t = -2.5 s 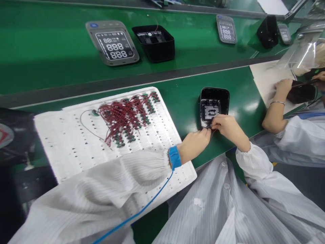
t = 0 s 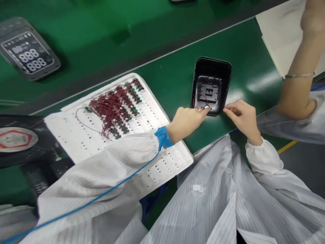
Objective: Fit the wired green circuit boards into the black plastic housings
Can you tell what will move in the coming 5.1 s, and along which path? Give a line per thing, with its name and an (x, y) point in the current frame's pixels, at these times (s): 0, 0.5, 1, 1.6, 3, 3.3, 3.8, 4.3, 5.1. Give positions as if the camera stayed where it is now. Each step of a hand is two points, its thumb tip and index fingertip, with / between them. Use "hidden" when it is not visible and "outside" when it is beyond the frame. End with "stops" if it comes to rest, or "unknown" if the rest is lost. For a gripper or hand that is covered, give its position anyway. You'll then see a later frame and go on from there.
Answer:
black plastic housing: (211, 86) (226, 75) outside stops
wired green circuit board: (206, 108) (214, 93) (240, 67) hidden hidden hidden hidden hidden hidden
wired green circuit board: hidden hidden hidden hidden hidden (130, 88) (170, 110) (185, 123) (217, 107)
left hand: (203, 116)/(205, 111) (207, 98)/(213, 96) (217, 80)/(232, 71) (134, 134)/(138, 127) (126, 88)/(135, 96) (115, 95)/(133, 101) (157, 111)/(161, 117) (176, 128)/(184, 131) (193, 22)/(194, 15)
right hand: (225, 108)/(223, 110) (261, 85)/(240, 92) (221, 109)/(222, 102) (213, 113)/(211, 114) (212, 113)/(209, 115) (212, 113)/(210, 115) (187, 126)/(178, 118) (184, 134)/(178, 125) (219, 108)/(227, 108)

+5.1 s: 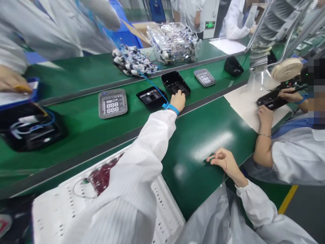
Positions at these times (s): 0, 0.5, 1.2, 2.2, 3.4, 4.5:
black plastic housing: (175, 84) (187, 106) (194, 155) (194, 150) stops
wired green circuit board: (207, 161) (212, 170) (205, 170) (199, 168) (199, 163) (198, 161)
left hand: (185, 101)/(185, 97) (185, 122)/(189, 124) (207, 176)/(207, 173) (200, 171)/(201, 180) (199, 172)/(195, 171) (200, 174)/(200, 164)
right hand: (208, 162)/(216, 159) (213, 168)/(216, 164) (204, 173)/(209, 164) (204, 169)/(200, 171) (207, 160)/(201, 166) (206, 157)/(205, 158)

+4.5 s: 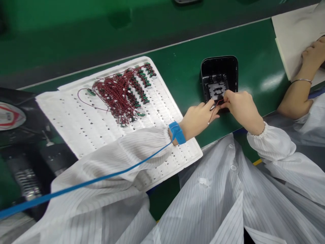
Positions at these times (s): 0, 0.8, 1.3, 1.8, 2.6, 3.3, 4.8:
black plastic housing: (219, 82) (221, 80) (250, 51) (275, 36) outside outside hidden
wired green circuit board: (216, 104) (218, 106) (228, 79) (246, 50) (313, 57) hidden hidden
left hand: (217, 115)/(217, 108) (215, 115)/(216, 108) (215, 85)/(220, 85) (232, 61)/(238, 58) (151, 104)/(156, 100) (139, 66)/(151, 72) (198, 10)/(198, 11)
right hand: (225, 102)/(224, 103) (222, 115)/(218, 109) (223, 108)/(222, 94) unknown

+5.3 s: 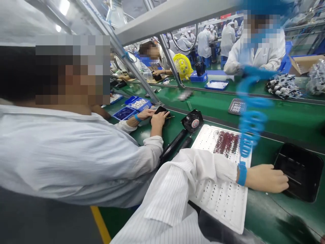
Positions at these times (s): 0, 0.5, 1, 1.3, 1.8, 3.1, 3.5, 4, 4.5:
black plastic housing: (298, 171) (295, 175) (295, 175) (295, 175) (295, 175) (297, 172) (304, 177) outside outside
wired green circuit board: (299, 213) (304, 212) (309, 210) (294, 199) (286, 193) (283, 190) (284, 191) (316, 180) outside
left hand: (281, 182)/(277, 186) (308, 229)/(303, 226) (314, 221)/(300, 222) (296, 207)/(286, 210) (277, 195)/(276, 197) (272, 190)/(275, 191) (274, 190)/(278, 190) (304, 172)/(312, 181) (316, 164)/outside

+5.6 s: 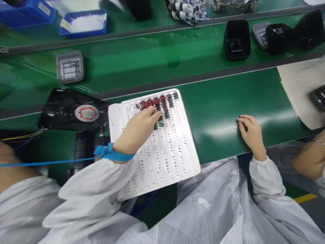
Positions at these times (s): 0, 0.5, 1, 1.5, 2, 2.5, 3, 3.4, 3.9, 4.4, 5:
black plastic housing: (237, 39) (237, 39) (237, 39) (237, 39) (237, 39) (209, 42) (225, 108) (223, 112) stops
wired green circuit board: hidden hidden (170, 101) (211, 132) (235, 128) (234, 132) (233, 137) (228, 135) (222, 137) (221, 135) (219, 129)
left hand: (157, 119)/(163, 120) (166, 101)/(172, 108) (166, 99)/(165, 108) (201, 126)/(200, 131) (230, 123)/(225, 127) (206, 69)/(208, 67) (214, 130)/(214, 132) (227, 143)/(223, 143) (225, 143)/(224, 146) (219, 140)/(229, 136) (213, 139)/(214, 129)
right hand: (240, 123)/(235, 121) (240, 123)/(235, 121) (240, 123)/(235, 121) (225, 138)/(217, 136) (231, 130)/(235, 128) (232, 136)/(230, 136) (235, 147)/(236, 148) (229, 139)/(226, 138) (225, 137)/(220, 139) (224, 137)/(219, 136) (228, 129)/(219, 132)

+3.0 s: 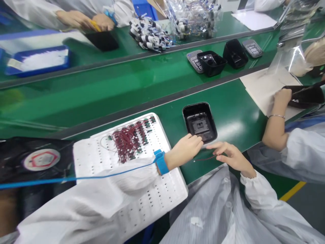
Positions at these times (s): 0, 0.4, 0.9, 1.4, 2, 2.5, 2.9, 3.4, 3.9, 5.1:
black plastic housing: (200, 123) (201, 126) (201, 126) (201, 126) (201, 124) (200, 125) (200, 124) (199, 125) (198, 127) (295, 100)
wired green circuit board: (212, 149) (207, 147) (203, 150) (202, 148) (202, 141) (202, 141) (204, 140) (203, 140) (203, 140) (222, 105)
left hand: (197, 144)/(197, 146) (209, 155)/(206, 155) (208, 155)/(207, 159) (203, 153)/(211, 147) (198, 153)/(198, 142) (197, 152)/(197, 144) (201, 150)/(200, 141) (200, 149)/(200, 144) (202, 149)/(202, 144) (177, 86)/(177, 78)
right hand: (216, 158)/(218, 158) (207, 152)/(206, 151) (206, 149)/(201, 152) (205, 150)/(200, 150) (210, 140)/(203, 144) (206, 138)/(205, 142) (210, 137)/(206, 137) (208, 136)/(205, 137) (214, 136)/(209, 136) (216, 142)/(212, 143)

